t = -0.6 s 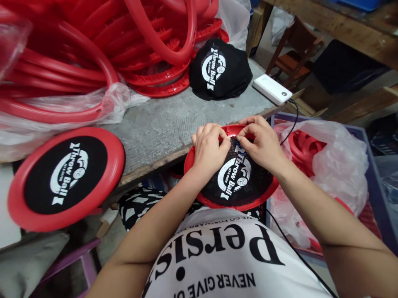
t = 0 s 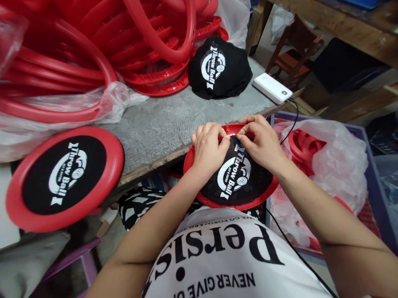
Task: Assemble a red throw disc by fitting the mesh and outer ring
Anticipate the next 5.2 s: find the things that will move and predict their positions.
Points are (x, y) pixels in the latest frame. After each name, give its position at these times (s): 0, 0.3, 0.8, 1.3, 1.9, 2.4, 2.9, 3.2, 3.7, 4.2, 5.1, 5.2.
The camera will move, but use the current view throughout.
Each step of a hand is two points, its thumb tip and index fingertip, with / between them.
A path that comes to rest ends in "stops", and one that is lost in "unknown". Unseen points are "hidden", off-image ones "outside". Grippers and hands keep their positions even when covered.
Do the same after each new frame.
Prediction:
left hand: (224, 136)/(224, 140) (225, 135)/(225, 139) (224, 134)/(224, 138) (222, 144)/(225, 139) (212, 146)/(224, 142) (226, 143)/(228, 146) (224, 141)/(227, 144) (222, 139)/(226, 143) (221, 138)/(224, 141) (207, 152)/(212, 145) (221, 139)/(224, 141) (221, 138)/(223, 142)
right hand: (239, 134)/(241, 138) (239, 134)/(241, 138) (239, 133)/(242, 137) (244, 132)/(239, 130) (231, 138)/(232, 141) (231, 138)/(234, 141) (233, 136)/(235, 140) (232, 136)/(234, 139) (230, 135)/(232, 139) (240, 134)/(237, 134) (230, 136)/(232, 139) (230, 137)/(232, 140)

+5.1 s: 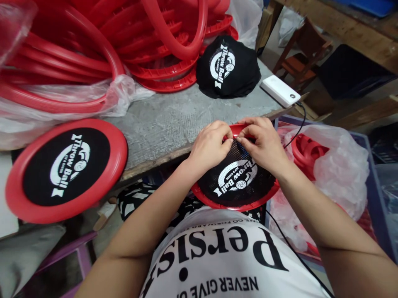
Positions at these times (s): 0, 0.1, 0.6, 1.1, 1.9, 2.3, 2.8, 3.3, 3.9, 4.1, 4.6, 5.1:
red disc frame with black printed mesh: (235, 168) (235, 168) (234, 168) (234, 168) (234, 168) (234, 168) (228, 169) (219, 172) (220, 174) (219, 176) (206, 147) (190, 139)
left hand: (229, 139)/(231, 141) (228, 138)/(230, 142) (228, 139)/(230, 141) (228, 135)/(229, 140) (222, 139)/(227, 139) (212, 135)/(220, 132) (208, 135)/(211, 127) (209, 142)/(206, 136) (208, 145)/(206, 141) (208, 146)/(205, 141) (163, 133)/(163, 130) (149, 140)/(141, 134)
right hand: (238, 137)/(240, 140) (238, 137)/(240, 141) (238, 137)/(242, 140) (239, 135)/(241, 139) (240, 134)/(238, 134) (251, 129)/(246, 126) (252, 140)/(254, 145) (242, 137)/(244, 144) (224, 139)/(228, 137) (224, 137)/(228, 138) (240, 135)/(239, 135) (228, 139)/(227, 135)

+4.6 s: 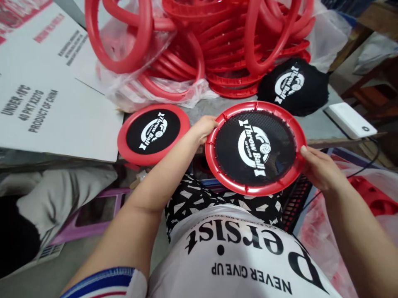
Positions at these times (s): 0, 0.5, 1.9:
red disc frame with black printed mesh: (256, 148) (241, 139) (237, 130)
left hand: (224, 127)/(226, 124) (209, 130)/(206, 123) (222, 159)/(226, 145)
right hand: (295, 147)/(290, 148) (277, 149)/(276, 145) (261, 157)/(261, 140)

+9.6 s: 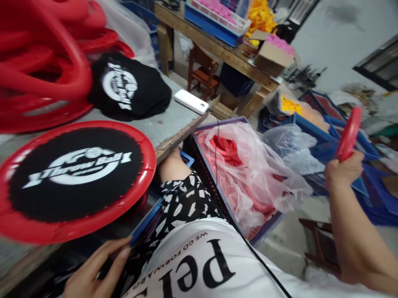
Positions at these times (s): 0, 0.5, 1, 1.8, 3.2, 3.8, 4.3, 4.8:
red disc frame with black printed mesh: (75, 178) (75, 178) (75, 178) (108, 171) (115, 179) (131, 210) (156, 210) (179, 231)
smooth red outer ring: (348, 139) (145, 169) (116, 185) (131, 145) (100, 201) outside outside (105, 268)
right hand: (335, 160)/(341, 153) (190, 193)/(174, 195) (149, 130)/(150, 116) (140, 125)/(144, 124) (176, 166)/(180, 155) unknown

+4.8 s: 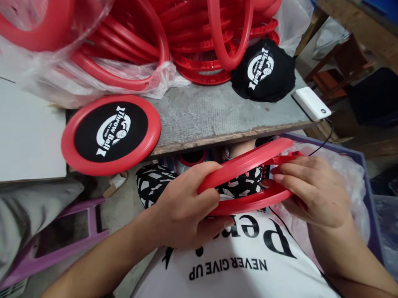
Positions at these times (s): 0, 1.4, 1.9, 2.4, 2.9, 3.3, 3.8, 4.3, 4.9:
red disc frame with black printed mesh: (252, 192) (249, 183) (246, 180) (243, 180) (243, 183) (245, 185) stops
smooth red outer ring: (246, 167) (240, 164) (239, 166) (239, 168) (240, 171) (242, 174) stops
left hand: (228, 219)/(212, 212) (217, 201)/(212, 198) (214, 199)/(228, 180) (217, 198)/(226, 168) (220, 202)/(226, 172) (222, 204)/(229, 175) stops
right hand: (273, 183)/(269, 184) (272, 178)/(273, 167) (268, 176)/(273, 165) unknown

